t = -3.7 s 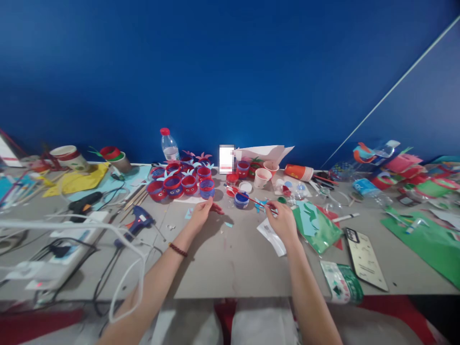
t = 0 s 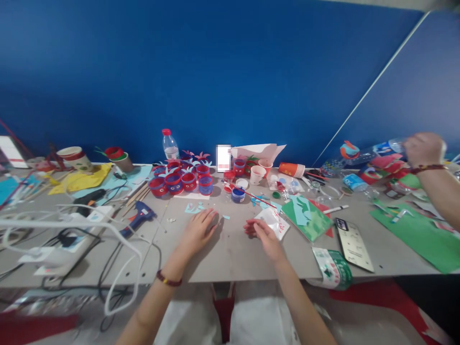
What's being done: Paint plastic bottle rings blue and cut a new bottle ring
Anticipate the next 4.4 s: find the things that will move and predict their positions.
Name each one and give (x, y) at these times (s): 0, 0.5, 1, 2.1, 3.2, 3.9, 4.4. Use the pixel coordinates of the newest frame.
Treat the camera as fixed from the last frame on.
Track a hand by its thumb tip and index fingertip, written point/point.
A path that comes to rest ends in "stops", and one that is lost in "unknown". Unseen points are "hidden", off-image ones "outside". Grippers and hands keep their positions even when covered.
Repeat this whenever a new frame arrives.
clear water bottle with blue label and white cap: (375, 151) (375, 151) (295, 213) (245, 216) (240, 219) (221, 202) (191, 171)
left hand: (215, 223)/(218, 211) (212, 225)/(215, 218) (211, 226)/(215, 219) (239, 235)/(238, 221) (235, 238)/(233, 217) (213, 217)/(224, 210) (202, 191)/(185, 175)

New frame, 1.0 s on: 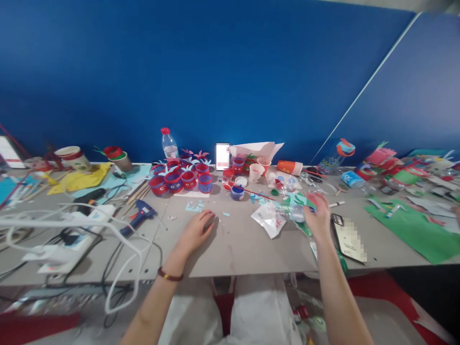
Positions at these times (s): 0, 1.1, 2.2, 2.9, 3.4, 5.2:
clear water bottle with blue label and white cap: (293, 210) (252, 212) (240, 205) (224, 185) (193, 167) (214, 170)
left hand: (211, 223)/(215, 217) (239, 231)/(238, 218) (235, 234)/(232, 214) (214, 214)/(224, 208) (203, 189)/(185, 174) (217, 202)/(208, 186)
right hand: (307, 204)/(309, 194) (248, 209)/(265, 188) (236, 225)/(231, 214) (244, 208)/(243, 201) (290, 202)/(287, 202) (313, 175)/(314, 179)

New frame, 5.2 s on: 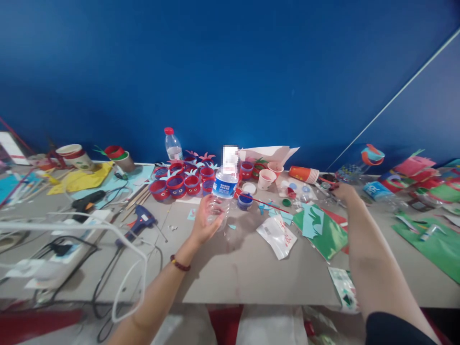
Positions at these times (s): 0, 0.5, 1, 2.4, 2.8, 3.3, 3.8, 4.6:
clear water bottle with blue label and white cap: (224, 194) (222, 193) (221, 192) (225, 196) (235, 201) (232, 204) (230, 207) (221, 200)
black-handled scissors: (331, 185) (362, 174) (307, 195) (258, 232) (254, 232) (252, 235) (249, 235) (254, 233)
left hand: (224, 215)/(214, 196) (222, 212)/(215, 196) (218, 206)/(218, 194) (220, 207)/(221, 199) (225, 215)/(225, 203) (224, 218)/(227, 208) (223, 219)/(227, 212) (218, 206)/(220, 202)
right hand: (333, 185)/(334, 190) (367, 173)/(364, 171) (308, 199)/(306, 193) (249, 235)/(253, 225) (246, 240)/(254, 230) (243, 243)/(251, 235) (241, 244)/(248, 235) (243, 236)/(250, 229)

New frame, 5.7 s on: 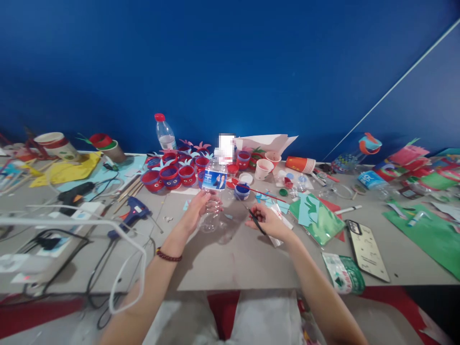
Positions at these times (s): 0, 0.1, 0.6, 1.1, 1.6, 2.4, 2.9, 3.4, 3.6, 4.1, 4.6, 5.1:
clear water bottle with blue label and white cap: (213, 193) (214, 192) (219, 199) (218, 201) (218, 201) (220, 203) (224, 205) (228, 208) stops
black-handled scissors: (254, 218) (252, 220) (250, 222) stops
left hand: (214, 193)/(215, 194) (214, 194)/(215, 194) (219, 200)/(220, 200) (218, 201)/(219, 202) (217, 201)/(217, 202) (216, 201)/(223, 210) (219, 206)/(222, 201) (226, 211)/(226, 205) (227, 211)/(225, 203) (226, 211)/(223, 200) stops
right hand: (244, 222)/(253, 216) (244, 226)/(251, 220) (243, 230)/(253, 225) (243, 233)/(253, 228) stops

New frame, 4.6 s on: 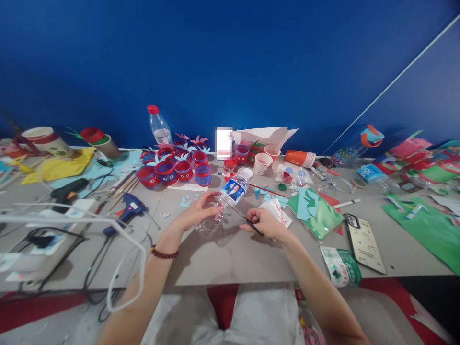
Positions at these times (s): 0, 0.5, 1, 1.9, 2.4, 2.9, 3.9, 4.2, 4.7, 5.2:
left hand: (223, 208)/(221, 196) (222, 208)/(221, 193) (216, 201)/(222, 197) (221, 203)/(220, 200) (222, 202)/(220, 202) (222, 203)/(221, 202) (224, 207)/(221, 199) (225, 207)/(221, 198) (218, 199)/(221, 194) (220, 203)/(221, 196)

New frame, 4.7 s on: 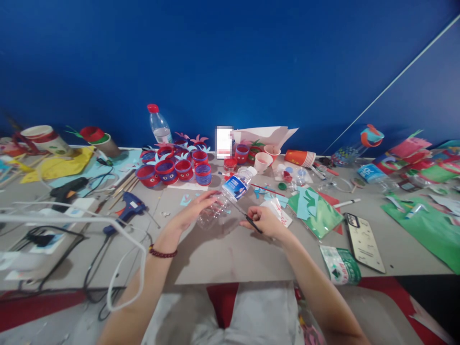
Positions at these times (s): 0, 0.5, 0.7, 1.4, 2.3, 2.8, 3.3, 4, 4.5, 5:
left hand: (218, 198)/(221, 193) (220, 202)/(221, 195) (223, 206)/(223, 199) (223, 205)/(221, 197) (219, 198)/(224, 201) (221, 199)/(225, 201) (220, 198)/(224, 200) (222, 202)/(223, 202) (224, 204)/(224, 199) (218, 199)/(224, 198)

